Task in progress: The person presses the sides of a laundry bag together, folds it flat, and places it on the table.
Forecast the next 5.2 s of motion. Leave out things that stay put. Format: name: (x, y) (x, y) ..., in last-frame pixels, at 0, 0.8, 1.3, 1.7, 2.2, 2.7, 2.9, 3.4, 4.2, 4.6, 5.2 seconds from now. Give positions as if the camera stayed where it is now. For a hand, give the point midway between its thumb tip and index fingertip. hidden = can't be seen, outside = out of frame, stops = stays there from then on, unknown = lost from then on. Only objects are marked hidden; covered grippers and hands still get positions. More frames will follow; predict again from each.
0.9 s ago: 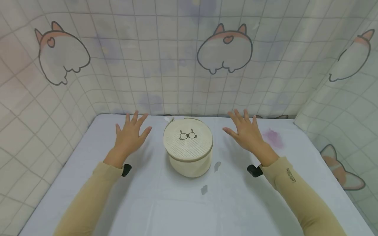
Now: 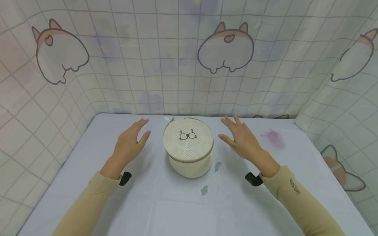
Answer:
round cream mesh laundry bag: (188, 146) (188, 146) (188, 146) (189, 147) (190, 148) (191, 148) (192, 149) (191, 150) (190, 152) stops
left hand: (150, 126) (155, 124) (158, 128) (164, 132) (170, 135) (172, 137) (172, 138) (172, 140) (172, 142) (172, 143) (172, 146)
right hand: (219, 128) (213, 128) (210, 129) (208, 132) (206, 135) (207, 137) (207, 137) (206, 140) (205, 142) (205, 143) (203, 145)

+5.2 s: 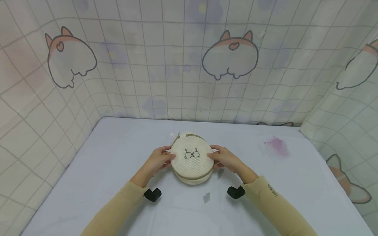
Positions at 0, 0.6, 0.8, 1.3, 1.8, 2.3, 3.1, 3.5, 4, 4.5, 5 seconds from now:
left hand: (175, 150) (175, 151) (175, 151) (175, 146) (182, 149) (187, 156) unknown
right hand: (206, 150) (206, 150) (206, 151) (205, 147) (198, 150) (195, 156) stops

